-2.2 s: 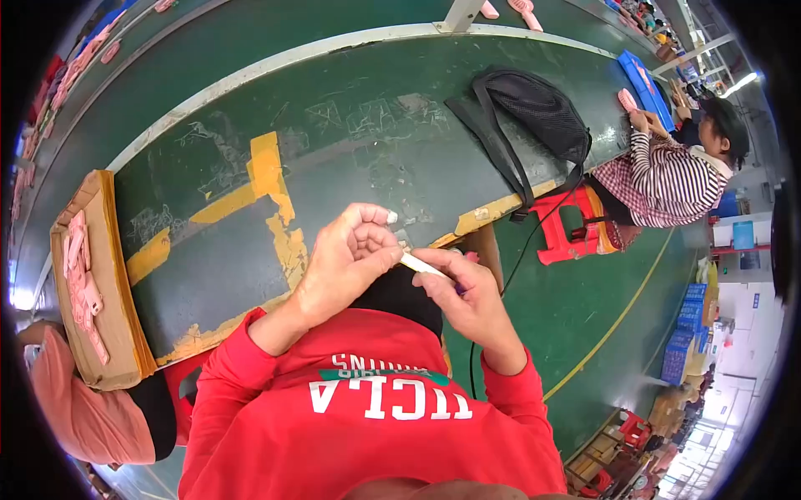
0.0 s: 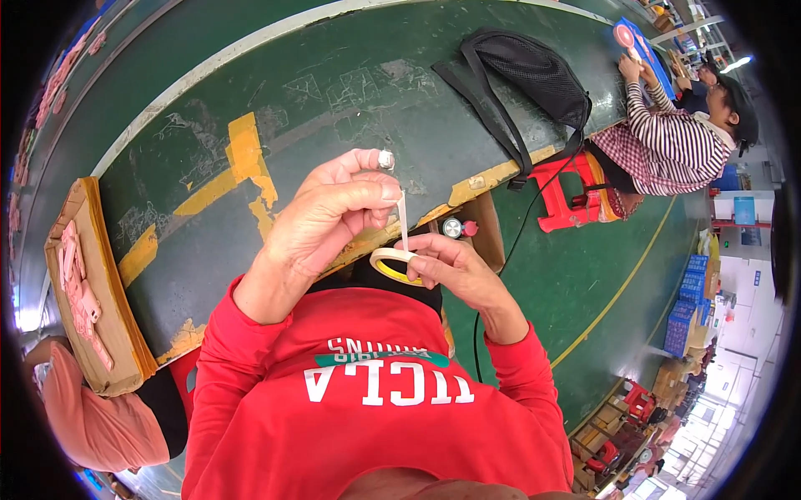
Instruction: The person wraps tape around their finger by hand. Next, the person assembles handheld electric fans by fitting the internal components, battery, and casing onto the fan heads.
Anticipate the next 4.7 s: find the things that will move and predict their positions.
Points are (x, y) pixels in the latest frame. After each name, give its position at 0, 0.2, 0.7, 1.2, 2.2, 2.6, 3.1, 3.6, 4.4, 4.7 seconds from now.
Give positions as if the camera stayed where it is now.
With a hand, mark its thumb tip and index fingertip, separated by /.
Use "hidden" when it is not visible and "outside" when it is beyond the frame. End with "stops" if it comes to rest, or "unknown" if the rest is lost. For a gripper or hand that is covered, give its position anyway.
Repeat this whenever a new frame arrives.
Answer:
roll of white tape with yellow core: (398, 266) (406, 269) (416, 280) (436, 282) (472, 272) (469, 272) (479, 262) (508, 257) (535, 252) (507, 261)
strip of white tape: (403, 221) (409, 222) (399, 218) (403, 224) (412, 236) (453, 253) (454, 252) (473, 238) (454, 211) (422, 196)
left hand: (391, 189)/(388, 161) (395, 187)/(392, 156) (372, 172)/(370, 144) (371, 185)/(367, 147) (360, 213)/(352, 180) (445, 246)/(455, 208) (458, 253)/(468, 221) (464, 246)/(465, 221) (451, 208)/(448, 179) (447, 166)/(439, 144)
right hand: (415, 261)/(400, 248) (418, 259)/(405, 251) (435, 263)/(424, 259) (442, 263)/(438, 266) (469, 260)/(469, 263) (481, 263)/(485, 258) (481, 262)/(484, 254) (484, 262)/(488, 257) (549, 242)/(552, 229) (510, 257)/(509, 251)

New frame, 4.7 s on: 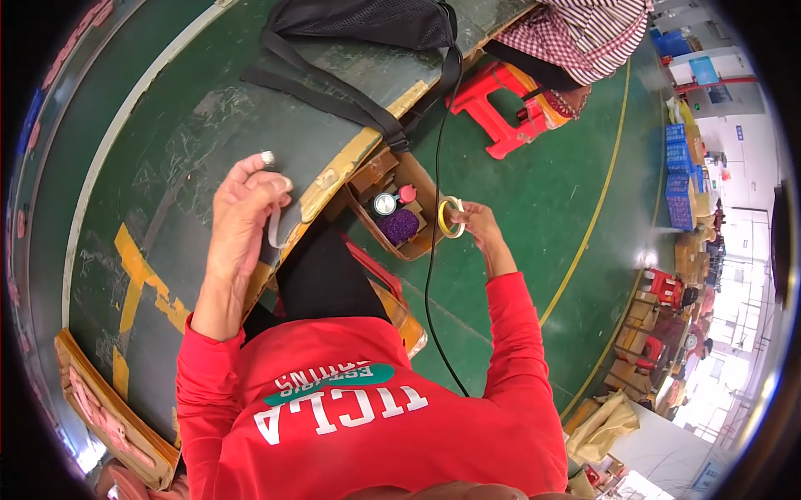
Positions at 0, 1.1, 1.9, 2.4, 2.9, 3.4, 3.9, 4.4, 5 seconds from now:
roll of white tape with yellow core: (451, 217) (410, 221) (418, 214) hidden hidden hidden hidden hidden hidden
strip of white tape: (274, 226) (269, 223) (276, 222) (283, 184) (200, 259) (211, 356) (200, 377) (220, 375) (221, 377)
left hand: (281, 182)/(272, 158) (255, 183)/(237, 163) (265, 188)/(249, 164) (268, 189)/(255, 148) (181, 276)/(151, 237) (181, 333)/(198, 378) (194, 356)/(218, 397) (210, 353)/(229, 392) (214, 364)/(233, 395)
right hand: (452, 213)/(450, 205) (419, 221)/(417, 221) (425, 219)/(428, 218) (353, 166)/(341, 159) (206, 253)/(205, 253) (191, 339)/(194, 335) (201, 376)/(205, 368) (212, 381)/(213, 372) (215, 383)/(220, 368)

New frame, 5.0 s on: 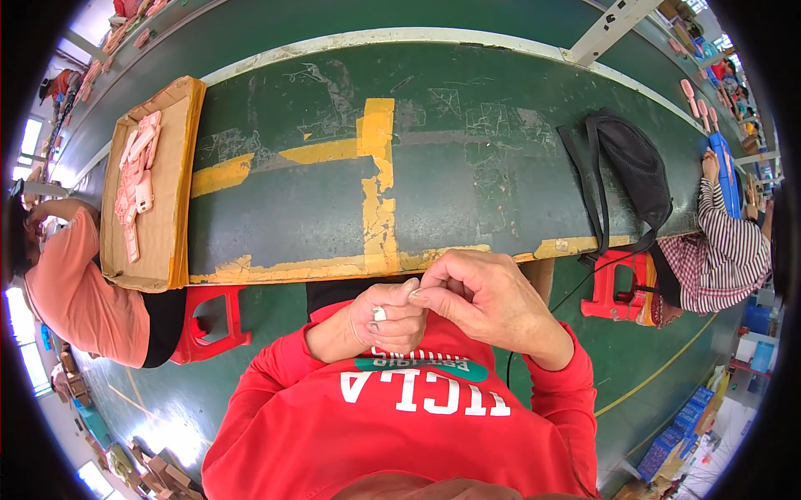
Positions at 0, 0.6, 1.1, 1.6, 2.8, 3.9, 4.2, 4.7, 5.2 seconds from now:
strip of white tape: (413, 294) (419, 291) (420, 286) (422, 282) (432, 260) (451, 266) (463, 271) (451, 282) (442, 267)
left hand: (408, 278)/(375, 311) (414, 287)/(385, 312) (416, 284)/(379, 310) (418, 278)/(379, 303) (443, 289)/(408, 314) (440, 269)/(423, 302) (440, 266)/(424, 299) (437, 254)/(414, 294) (434, 251)/(410, 290)
right hand: (427, 296)/(438, 289) (425, 296)/(438, 290) (424, 293)/(423, 284) (428, 276)/(422, 277) (441, 263)/(433, 269) (455, 286)/(457, 275) (458, 286)/(457, 275) (472, 275)/(471, 264) (448, 288)/(446, 276)

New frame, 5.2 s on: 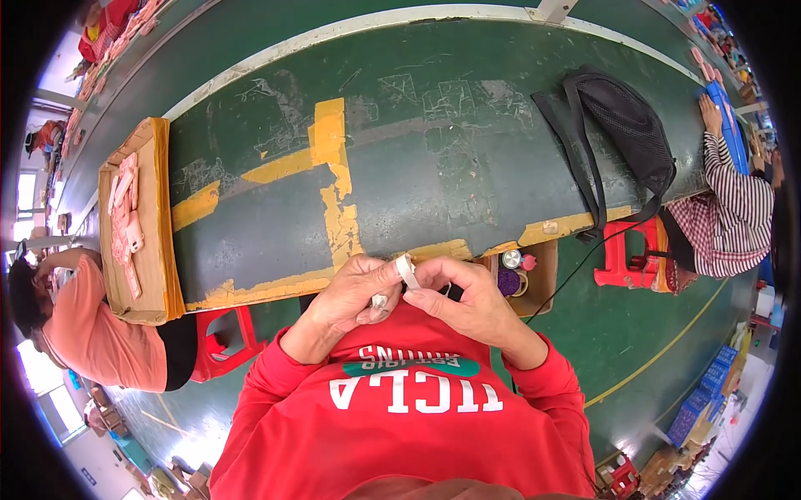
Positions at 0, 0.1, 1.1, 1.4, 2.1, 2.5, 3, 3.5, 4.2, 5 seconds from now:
strip of white tape: (408, 272) (405, 271) (393, 271) (391, 271) (396, 290) (399, 292) (406, 283) (411, 279) stops
left hand: (398, 257)/(378, 301) (395, 256)/(379, 300) (380, 256)/(387, 293) (380, 256)/(372, 300) (392, 283)/(372, 317) (396, 284)/(372, 318) (404, 281)/(380, 317) (417, 291)/(385, 316) stops
right hand: (417, 295)/(415, 281) (416, 296)/(416, 286) (407, 294)/(411, 286) (410, 292)/(414, 284) (412, 283)/(412, 276) (412, 283)/(408, 278) (423, 253)/(417, 247) (415, 272)/(408, 276) (414, 270)/(414, 256) (414, 268)/(416, 249)

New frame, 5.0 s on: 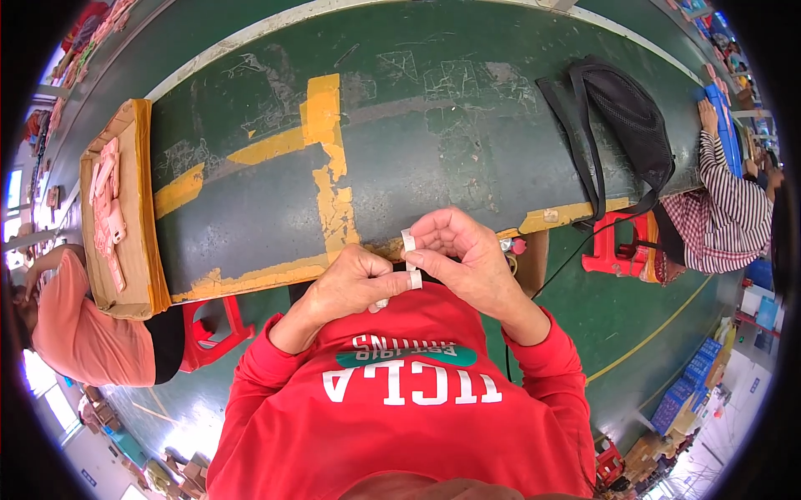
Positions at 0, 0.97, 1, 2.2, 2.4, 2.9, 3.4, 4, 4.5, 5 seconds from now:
strip of white tape: (413, 267) (412, 262) (412, 262) (392, 262) (392, 261) (390, 260) (390, 280) (397, 294) (416, 320) (416, 267)
left hand: (413, 278)/(382, 303) (407, 257)/(402, 290) (407, 256)/(402, 289) (380, 252)/(361, 294) (382, 249)/(366, 289) (383, 246)/(368, 288) (387, 271)/(365, 308) (397, 293)/(375, 315) (412, 325)/(394, 330) (417, 259)/(392, 292)
right hand: (413, 255)/(416, 235) (429, 303)/(425, 284) (429, 304)/(425, 286) (417, 283)/(422, 249) (402, 298)/(413, 256) (409, 290)/(409, 283) (413, 283)/(411, 277) (401, 294)/(394, 271) (422, 317)/(409, 308) (429, 261)/(408, 265)

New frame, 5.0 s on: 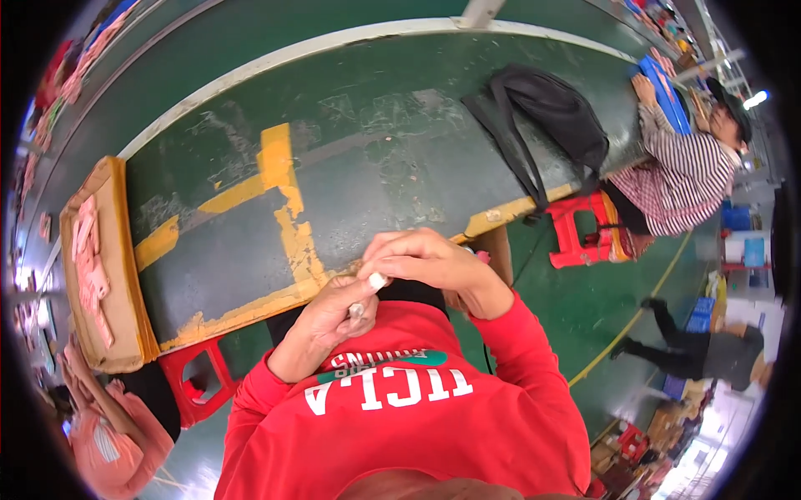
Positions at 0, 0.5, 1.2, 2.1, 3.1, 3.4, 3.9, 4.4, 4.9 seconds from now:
strip of white tape: (377, 281) (375, 268) (332, 261) (350, 264) (331, 241) (320, 231) (346, 260) (318, 244) (255, 231)
left hand: (377, 274)/(360, 308) (374, 262)/(374, 292) (331, 257)/(355, 278) (343, 266)/(340, 270) (330, 243)/(330, 239) (313, 233)/(321, 230) (345, 260)/(348, 260) (322, 244)/(328, 243) (257, 232)/(261, 232)
right hand: (386, 272)/(369, 280) (389, 252)/(363, 267) (370, 229)/(357, 227) (356, 271)/(349, 259) (343, 250)/(335, 236) (352, 222)/(344, 209) (346, 261)/(354, 253) (325, 243)/(325, 237) (348, 215)/(344, 217)

